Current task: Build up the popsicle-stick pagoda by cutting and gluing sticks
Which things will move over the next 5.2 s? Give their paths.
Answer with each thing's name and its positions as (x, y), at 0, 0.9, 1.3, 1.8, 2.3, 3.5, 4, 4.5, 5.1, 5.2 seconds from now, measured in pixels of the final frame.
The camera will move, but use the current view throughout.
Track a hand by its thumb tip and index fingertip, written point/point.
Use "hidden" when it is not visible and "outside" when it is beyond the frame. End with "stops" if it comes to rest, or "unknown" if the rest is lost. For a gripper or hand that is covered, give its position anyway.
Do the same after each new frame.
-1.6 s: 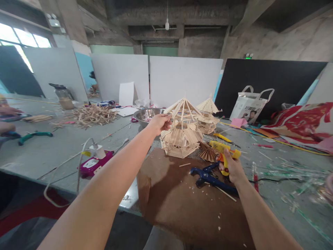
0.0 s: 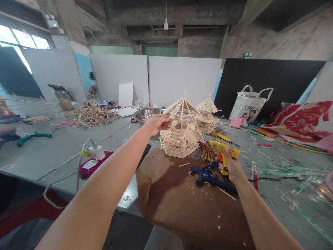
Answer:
yellow hot glue gun: (223, 149) (250, 140) (260, 136) (227, 150) (228, 151) (233, 153) stops
blue ratchet cutter: (208, 177) (208, 177) (208, 177) (208, 177) (208, 177) (239, 138) (224, 149) (219, 152) (210, 158) (207, 159)
thin wooden stick: (170, 112) (202, 144) (201, 152) (199, 151) (200, 152) (201, 149) (196, 144) (207, 154) (197, 144) (196, 144)
left hand: (171, 120)/(172, 117) (196, 153)/(196, 153) (197, 159)/(194, 162) (195, 158)/(193, 160) (194, 158)/(194, 160) (194, 157)/(196, 158) (192, 154)/(192, 154) (201, 164)/(202, 165) (192, 154)/(189, 140) (192, 154)/(188, 140)

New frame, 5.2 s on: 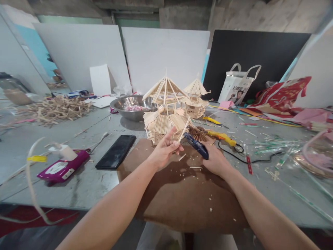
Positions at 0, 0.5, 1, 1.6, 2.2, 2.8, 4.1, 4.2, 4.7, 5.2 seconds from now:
thin wooden stick: (184, 131) (191, 137) (192, 137) (192, 137) (194, 137) (193, 136) (196, 141) (196, 141) (195, 139) (193, 138)
left hand: (179, 143)/(175, 127) (184, 147)/(178, 129) (186, 148)/(180, 129) (186, 148)/(180, 129) (186, 148)/(185, 135) (183, 149)/(183, 153) (181, 149)/(185, 154) (183, 149)/(186, 156) (183, 150)/(185, 156) (184, 151)/(183, 158)
right hand: (205, 159)/(197, 144) (202, 162)/(195, 146) (200, 162)/(195, 148) (200, 162)/(196, 149) (200, 161)/(197, 153) (199, 160)/(197, 154) (199, 161)/(195, 147) (199, 161)/(195, 146) stops

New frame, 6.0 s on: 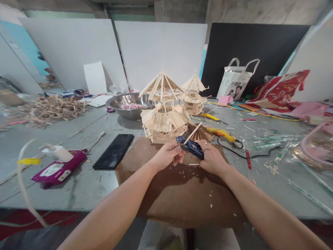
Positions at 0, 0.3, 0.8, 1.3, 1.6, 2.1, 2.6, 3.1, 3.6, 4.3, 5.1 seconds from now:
thin wooden stick: (191, 135) (192, 136) (193, 137) (193, 137) (193, 135) (193, 137) (196, 142) (196, 141) (194, 138) (194, 141) (192, 134)
right hand: (201, 159)/(194, 142) (199, 158)/(194, 145) (200, 160)/(193, 147) (199, 159)/(194, 149) (199, 158)/(195, 150) (199, 158)/(194, 145) (200, 159)/(193, 145) (200, 158)/(193, 145) (199, 157)/(193, 143) (200, 158)/(193, 144) (202, 155)/(196, 137)

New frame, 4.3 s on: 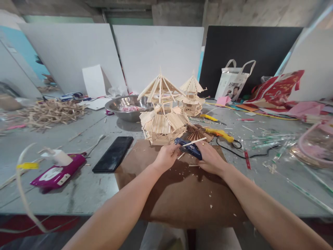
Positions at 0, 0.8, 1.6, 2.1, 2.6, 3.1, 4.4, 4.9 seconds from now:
blue ratchet cutter: (190, 149) (192, 146) (191, 149) (192, 150) (191, 150) (191, 151) (197, 145) (195, 148)
thin wooden stick: (193, 142) (190, 135) (192, 138) (193, 139) (193, 140) (192, 139) (190, 135) (190, 143)
left hand: (178, 149)/(181, 155) (186, 149)/(184, 156) (184, 150)/(183, 160) (183, 151)/(182, 160) (182, 151)/(182, 162) (182, 152)/(182, 161) (182, 148)/(183, 151) (183, 152)/(181, 157)
right hand: (199, 159)/(192, 145) (201, 156)/(194, 138) (198, 159)/(190, 145) (198, 160)/(190, 146) (199, 160)/(190, 146) (198, 161)/(190, 147) (195, 152)/(200, 151) (194, 146)/(210, 162)

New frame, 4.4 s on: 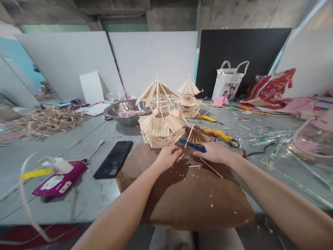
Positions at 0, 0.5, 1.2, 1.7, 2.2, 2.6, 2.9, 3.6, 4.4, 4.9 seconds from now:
blue ratchet cutter: (196, 147) (195, 150) (196, 150) (196, 155) (193, 155) (193, 155) stops
thin wooden stick: (189, 137) (189, 144) (189, 145) (187, 147) (181, 149) (181, 150) (182, 150) (182, 150) (189, 155) (192, 157)
left hand: (182, 150)/(183, 153) (182, 153)/(181, 159) (183, 154)/(182, 160) (183, 151)/(180, 146) (184, 151)/(181, 157) (183, 149)/(181, 156) (183, 149)/(182, 155) (184, 150)/(179, 156) (190, 157)/(186, 161) (192, 160)/(188, 163)
right hand: (194, 153)/(199, 152) (194, 147)/(209, 162) (194, 147)/(206, 159) (200, 161)/(202, 152) (201, 159)/(195, 148) stops

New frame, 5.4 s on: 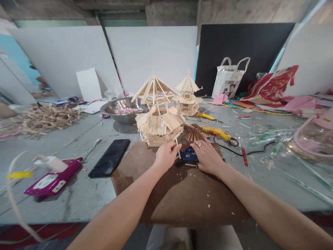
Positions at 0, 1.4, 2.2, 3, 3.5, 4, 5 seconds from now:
blue ratchet cutter: (191, 156) (195, 149) (198, 147) stops
thin wooden stick: (178, 149) (174, 147) (182, 149) (189, 150) (192, 147) (191, 148) (178, 139)
left hand: (180, 145)/(176, 153) (176, 142)/(172, 150) (184, 147)/(183, 149) (184, 151)/(187, 152) (186, 151)/(187, 158) (187, 151)/(186, 158) (176, 141)/(179, 147)
right hand: (198, 159)/(191, 146) (195, 159)/(197, 144) (194, 152)/(193, 157) (197, 150)/(198, 157) (200, 146)/(201, 153) (198, 145)/(199, 151) (195, 159)/(192, 158)

